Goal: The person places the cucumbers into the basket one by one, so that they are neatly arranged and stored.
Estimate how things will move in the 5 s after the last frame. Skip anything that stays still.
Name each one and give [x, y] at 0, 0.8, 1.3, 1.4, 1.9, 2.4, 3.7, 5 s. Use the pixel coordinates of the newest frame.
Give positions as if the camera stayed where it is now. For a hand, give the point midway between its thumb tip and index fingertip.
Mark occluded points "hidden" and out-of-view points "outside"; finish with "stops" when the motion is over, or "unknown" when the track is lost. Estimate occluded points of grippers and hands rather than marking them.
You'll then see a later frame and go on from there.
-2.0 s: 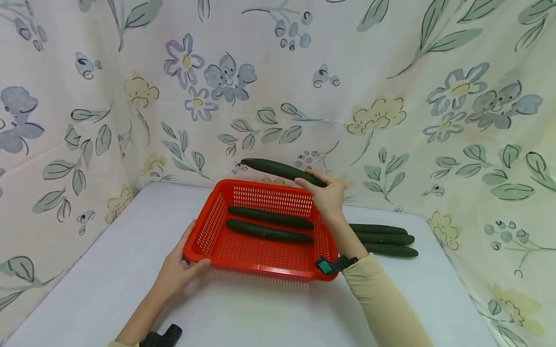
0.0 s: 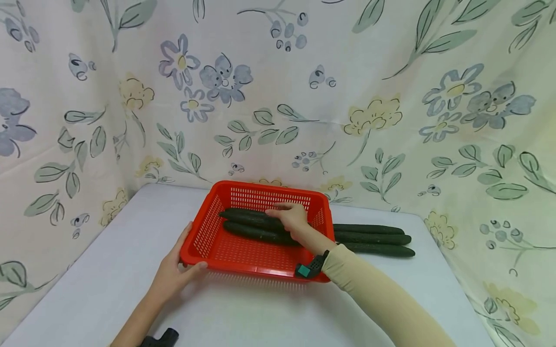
right hand: [269, 207] [274, 198] [301, 207] [309, 208] [346, 219] [373, 241] [372, 257] [374, 257]

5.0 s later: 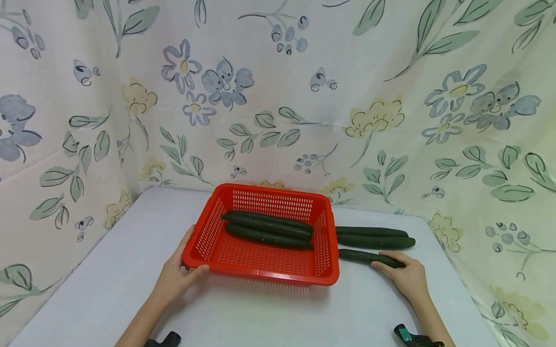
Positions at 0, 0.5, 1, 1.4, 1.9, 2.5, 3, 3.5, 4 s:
dark green cucumber: [375, 258] [378, 250] [384, 240] [393, 234] [375, 233] [332, 211] [304, 190] [280, 187] [272, 191]
right hand: [377, 259] [382, 252] [394, 243] [402, 239] [383, 237] [342, 213] [312, 191] [285, 189] [276, 191]

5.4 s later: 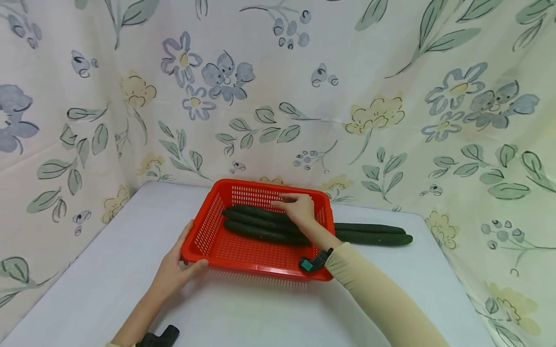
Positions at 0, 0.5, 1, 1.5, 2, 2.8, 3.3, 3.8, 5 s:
dark green cucumber: [371, 238] [371, 238] [371, 238] [371, 238] [371, 238] [371, 238] [377, 238] [381, 247] [380, 251]
right hand: [274, 199] [274, 199] [273, 198] [300, 201] [337, 214] [379, 237] [376, 243] [375, 247] [374, 250]

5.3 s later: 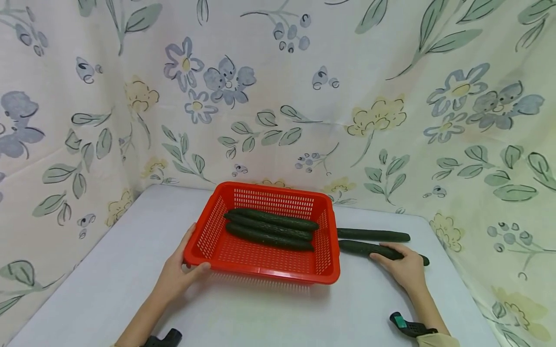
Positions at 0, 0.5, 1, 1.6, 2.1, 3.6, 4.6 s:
dark green cucumber: [381, 252] [389, 239] [397, 229] [374, 227] [345, 202] [277, 191] [263, 263]
right hand: [378, 250] [387, 240] [398, 230] [375, 227] [346, 202] [274, 190] [275, 197]

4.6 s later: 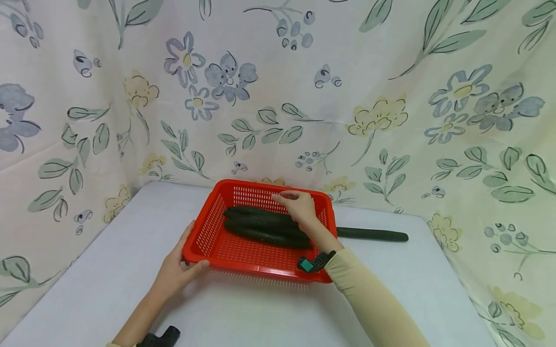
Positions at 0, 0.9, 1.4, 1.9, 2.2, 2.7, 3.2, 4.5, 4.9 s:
right hand: [275, 196] [275, 192] [290, 185] [332, 202] [351, 213] [372, 226] [369, 237] [368, 241] [376, 236]

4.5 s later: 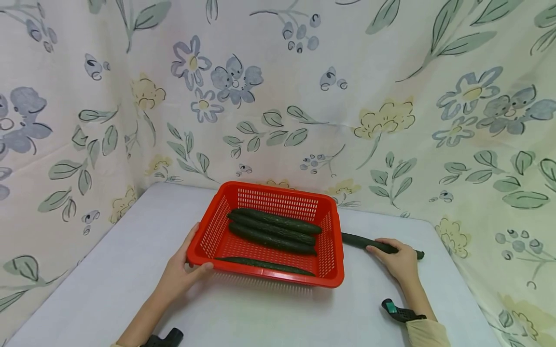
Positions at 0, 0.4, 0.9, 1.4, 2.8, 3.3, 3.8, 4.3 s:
dark green cucumber: [377, 246] [383, 240] [394, 235] [398, 227] [336, 196] [301, 185] [294, 185] [274, 190]
right hand: [374, 245] [382, 240] [392, 235] [397, 227] [330, 194] [298, 183] [289, 184] [272, 189]

